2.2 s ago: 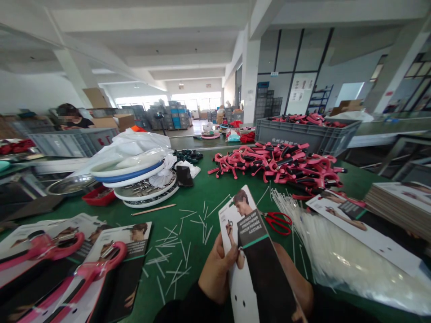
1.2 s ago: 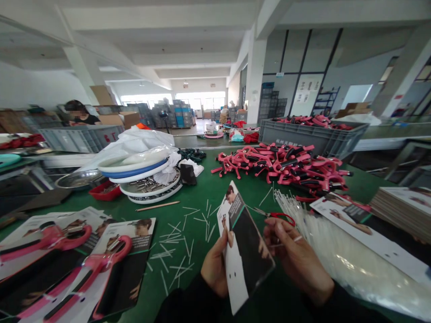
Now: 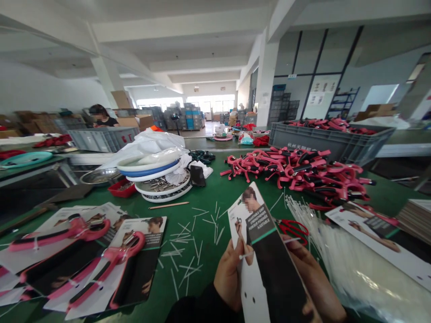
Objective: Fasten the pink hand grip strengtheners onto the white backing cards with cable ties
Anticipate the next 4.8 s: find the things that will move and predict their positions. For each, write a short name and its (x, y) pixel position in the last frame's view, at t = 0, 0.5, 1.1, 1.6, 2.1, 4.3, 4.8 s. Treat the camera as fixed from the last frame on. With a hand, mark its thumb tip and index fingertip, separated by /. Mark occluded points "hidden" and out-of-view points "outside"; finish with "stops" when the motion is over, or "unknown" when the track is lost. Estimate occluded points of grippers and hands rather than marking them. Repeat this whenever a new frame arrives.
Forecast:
white and black printed backing card: (263, 260) (264, 261) (268, 262) (270, 264) (269, 265) (244, 257) (273, 266)
white cable tie: (277, 242) (297, 244) (305, 248) (297, 246) (292, 241) (232, 251) hidden
left hand: (242, 239)/(246, 249) (242, 239)/(243, 227) (245, 241)/(247, 232) (247, 244)/(253, 242) (249, 253)/(260, 249) unknown

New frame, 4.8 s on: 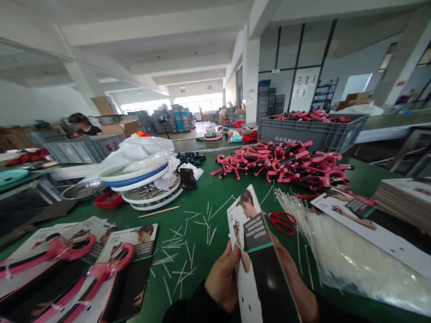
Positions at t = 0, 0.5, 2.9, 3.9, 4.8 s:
white and black printed backing card: (258, 260) (262, 260) (242, 268) stops
white cable tie: hidden hidden (295, 275) (268, 248) (261, 298)
left hand: (242, 246)/(245, 240) (240, 242)/(240, 226) (221, 264)/(217, 240) (262, 282)/(269, 292) (245, 297)/(245, 315)

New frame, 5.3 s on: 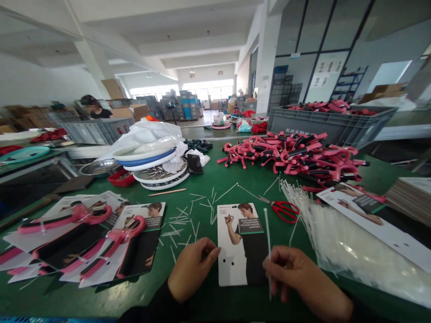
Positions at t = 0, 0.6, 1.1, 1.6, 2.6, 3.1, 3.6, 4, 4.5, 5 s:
white and black printed backing card: (242, 242) (242, 242) (263, 236) (265, 232) (258, 239) (259, 236) (250, 235) stops
white cable tie: hidden hidden hidden hidden (248, 220) (244, 215) (238, 217) (240, 215) hidden hidden
white cable tie: (269, 249) (281, 250) (296, 252) (301, 242) (299, 262) (298, 241) (276, 247) (262, 254) (270, 238) (265, 242)
left hand: (222, 251)/(220, 259) (237, 252)/(232, 255) (243, 237)/(234, 230) (253, 236)/(249, 239) (259, 254)/(260, 249) (281, 262)/(272, 252) (265, 252)/(256, 250) (271, 260)/(268, 251) (273, 242)/(271, 242) (270, 244)/(267, 252)
right hand: (261, 269)/(267, 277) (255, 254)/(257, 260) (278, 252)/(280, 257) (285, 237)/(285, 244) (278, 258)/(279, 264) (278, 245)/(282, 256) (284, 287)/(279, 244) (278, 257)/(270, 245) (282, 244)/(274, 244) (280, 252)/(271, 247)

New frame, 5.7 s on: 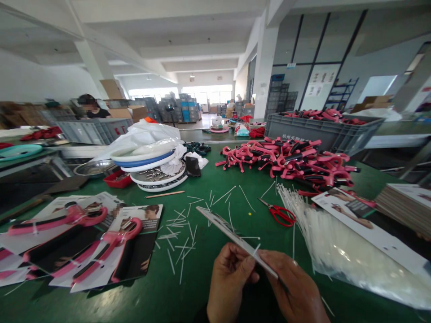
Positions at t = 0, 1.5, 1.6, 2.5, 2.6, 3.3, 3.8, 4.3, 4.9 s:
white and black printed backing card: (237, 239) (256, 234) (254, 228) (258, 229) (255, 229) (251, 234) (248, 228) stops
pink and black hand grip strengthener: hidden (299, 168) (299, 152) (274, 174) (269, 179) (250, 228) (250, 226) (256, 222) (253, 225)
left hand: (255, 256)/(247, 259) (240, 243)/(238, 227) (238, 240)/(240, 229) (233, 239)/(239, 234) (235, 242)/(239, 234) (240, 258)/(242, 233) (241, 235)/(241, 229) (252, 210)/(255, 212) (244, 218)/(257, 220)
right hand: (270, 271)/(256, 256) (295, 177)/(295, 171) (292, 164)/(295, 157) unknown

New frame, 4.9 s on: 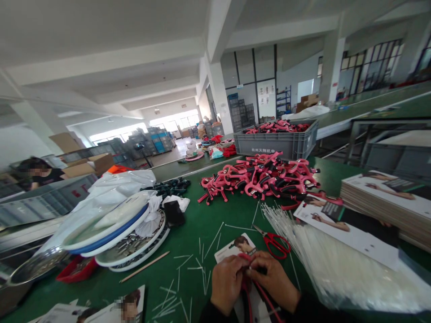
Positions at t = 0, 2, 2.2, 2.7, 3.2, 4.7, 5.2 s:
pink and black hand grip strengthener: (249, 276) (245, 274) (242, 282) (246, 284) (246, 287) (245, 290) (246, 291)
left hand: (239, 269)/(252, 266) (246, 291)/(245, 280) (246, 292)/(242, 275) (248, 280)/(245, 276) (231, 290)/(227, 287) (244, 316)/(248, 316) (243, 314)/(249, 314)
right hand: (246, 269)/(252, 277) (249, 282)/(243, 284) (252, 293)/(252, 300) (255, 293)/(256, 303) outside/(264, 311) (257, 311)/(249, 312) (260, 312)/(250, 315)

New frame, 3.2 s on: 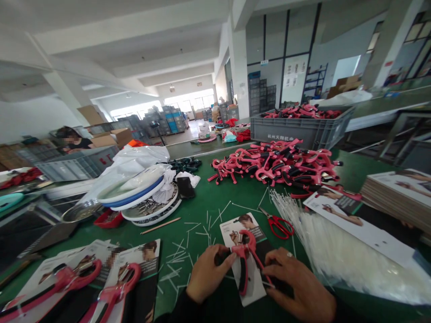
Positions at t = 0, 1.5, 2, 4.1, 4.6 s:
left hand: (233, 254)/(229, 252) (242, 275)/(245, 276) (241, 273)/(246, 275) unknown
right hand: (269, 287)/(260, 274) (255, 273)/(247, 273) (257, 275)/(247, 276) unknown

